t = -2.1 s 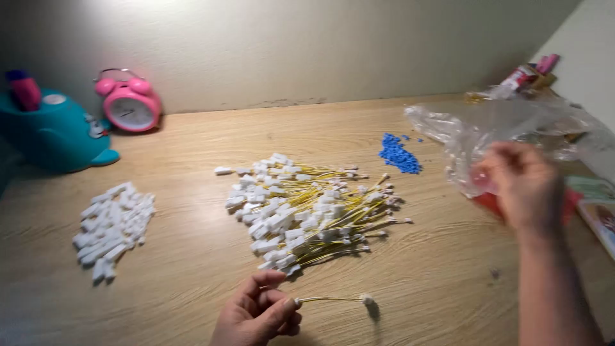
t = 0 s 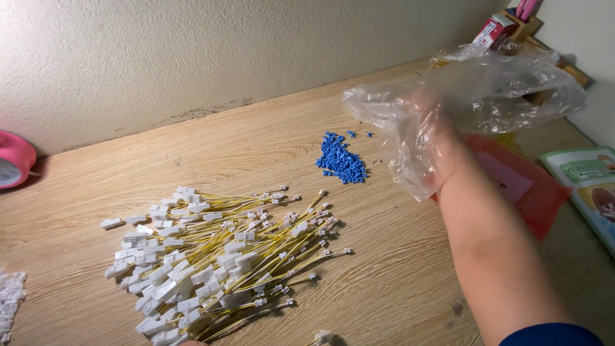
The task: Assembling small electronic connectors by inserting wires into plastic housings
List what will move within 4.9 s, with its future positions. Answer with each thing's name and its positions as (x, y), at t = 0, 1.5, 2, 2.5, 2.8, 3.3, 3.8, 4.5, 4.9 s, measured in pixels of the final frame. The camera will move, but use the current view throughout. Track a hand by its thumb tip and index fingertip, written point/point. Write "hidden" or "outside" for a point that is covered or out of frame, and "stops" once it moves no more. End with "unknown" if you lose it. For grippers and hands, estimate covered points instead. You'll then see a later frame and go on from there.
clear plastic bag: (461, 106) (455, 105) (447, 107) (441, 100) stops
right hand: (402, 108)/(399, 110) (378, 103)/(380, 104) (417, 106)/(416, 104) (435, 248)/(436, 231) outside/(256, 342) outside outside outside outside

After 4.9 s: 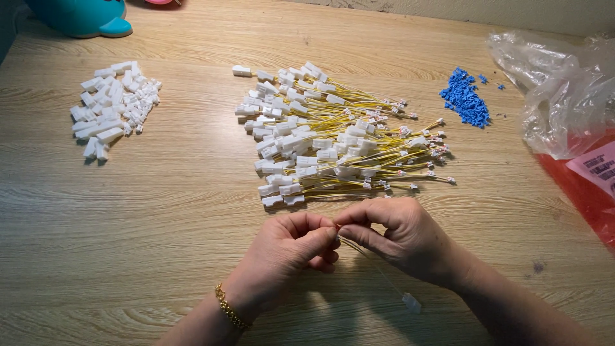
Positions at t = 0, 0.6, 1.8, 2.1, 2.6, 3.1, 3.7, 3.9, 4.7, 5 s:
yellow wire with white connectors: (375, 265) (372, 273) (372, 265) (373, 261) (376, 271) (373, 278) (375, 268) stops

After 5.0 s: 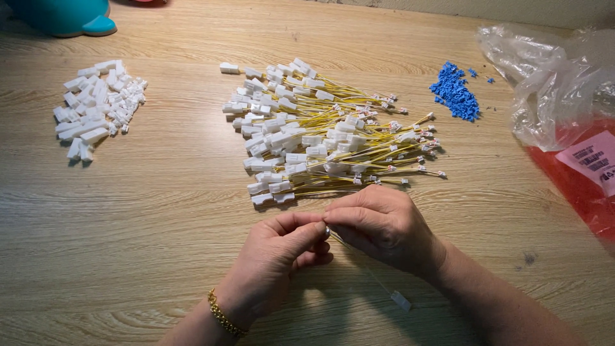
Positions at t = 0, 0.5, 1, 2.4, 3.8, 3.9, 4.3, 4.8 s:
yellow wire with white connectors: (365, 265) (364, 265) (364, 258) (361, 273) (360, 277) (360, 276) (340, 217) (317, 201)
left hand: (324, 227)/(329, 224) (321, 224)/(327, 225) (321, 224)/(327, 221) (324, 228)/(329, 225) (326, 232)/(331, 232) (326, 230)/(328, 228) (294, 199)/(297, 193) (299, 194)/(295, 185)
right hand: (335, 229)/(327, 218) (334, 230)/(325, 218) (334, 229)/(328, 219) (339, 230)/(330, 217) (338, 235)/(328, 223) (338, 230)/(329, 221) (318, 214)/(313, 206) (316, 211)/(313, 201)

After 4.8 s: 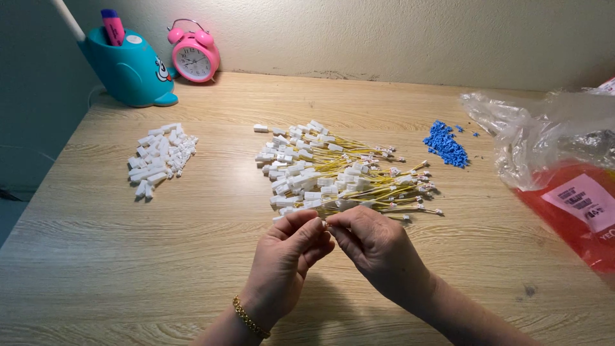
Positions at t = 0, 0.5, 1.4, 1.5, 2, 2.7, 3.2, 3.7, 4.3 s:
yellow wire with white connectors: (332, 228) (330, 233) (332, 240) (332, 239) (336, 252) (351, 218) (349, 261) (372, 232) (391, 210)
left hand: (316, 224)/(313, 217) (318, 234)/(312, 220) (322, 240)/(316, 221) (322, 239)/(317, 217) (329, 253)/(323, 227) (297, 211)/(301, 193) (354, 250)/(356, 250) (372, 241)/(373, 246) (357, 224)/(359, 226)
right hand: (331, 233)/(329, 224) (332, 237)/(326, 229) (337, 242)/(333, 235) (338, 238)/(332, 236) (341, 253)/(341, 256) (353, 230)/(350, 227) (364, 267)/(353, 258) (398, 237)/(387, 218) (428, 196)/(420, 202)

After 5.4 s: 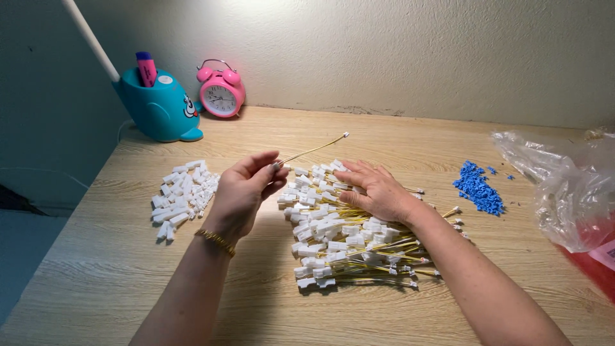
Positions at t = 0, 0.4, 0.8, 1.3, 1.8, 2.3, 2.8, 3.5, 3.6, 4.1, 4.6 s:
yellow wire with white connectors: (311, 151) (312, 148) (329, 153) (338, 184) (380, 260) (380, 244) (384, 242) (382, 236) (382, 236) (384, 234) (383, 252)
pile of yellow wires with white connectors: (360, 229) (360, 225) (358, 222) (360, 175) stops
clear plastic bag: (569, 183) (569, 183) (569, 183) (569, 183) outside (593, 196) stops
tiny blue plastic clip: hidden hidden hidden hidden (517, 180) hidden hidden (360, 240) (360, 240) (361, 243) (361, 251)
left hand: (274, 167)/(277, 155) (284, 154)/(287, 144) (302, 157)/(303, 150) (320, 190)/(320, 177) (330, 252)/(339, 246) (335, 246)/(341, 240) (339, 241)/(344, 234) (350, 250)/(350, 241) (351, 248)/(348, 237) (345, 244)/(347, 238) (344, 242)/(350, 239)
right hand: (338, 195)/(334, 174) (356, 234)/(349, 184) (357, 272)/(345, 217) (349, 216)/(348, 164) (542, 189)/(539, 187) (510, 177)/(505, 174) (517, 179)/(518, 184) (363, 244)/(357, 237) (362, 239)/(359, 235) (359, 246)/(359, 237) (361, 257)/(363, 247)

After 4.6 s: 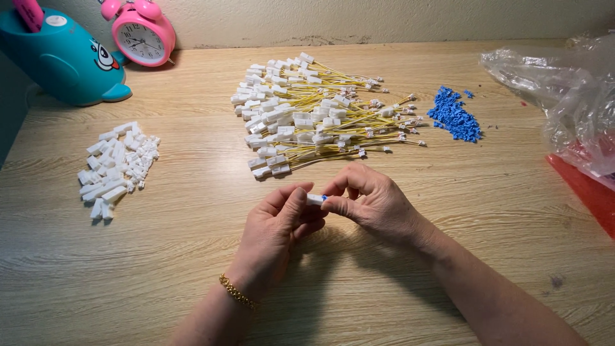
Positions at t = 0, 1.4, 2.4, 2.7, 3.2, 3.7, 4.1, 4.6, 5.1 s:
yellow wire with white connectors: (346, 196) (346, 202) (353, 192) (350, 193) (348, 195) (337, 197) (333, 201) (361, 256) (361, 256)
tiny blue plastic clip: (324, 198) (319, 198) (330, 188) (330, 190) (327, 190) (325, 194) (326, 200) (328, 257) (328, 257)
left hand: (302, 191)/(311, 187) (293, 185)/(310, 201) (308, 176)/(318, 188) (308, 176)/(319, 189) (307, 176)/(315, 188) (310, 179)/(316, 190) (316, 178)/(316, 189) (271, 165)/(276, 162) (263, 167)/(267, 161)
right hand: (322, 204)/(323, 193) (316, 209)/(320, 198) (330, 193)/(331, 185) (330, 194)/(331, 184) (328, 198)/(328, 187) (327, 206)/(322, 195) (331, 210)/(326, 201) (330, 178)/(331, 176) (308, 163)/(318, 161)

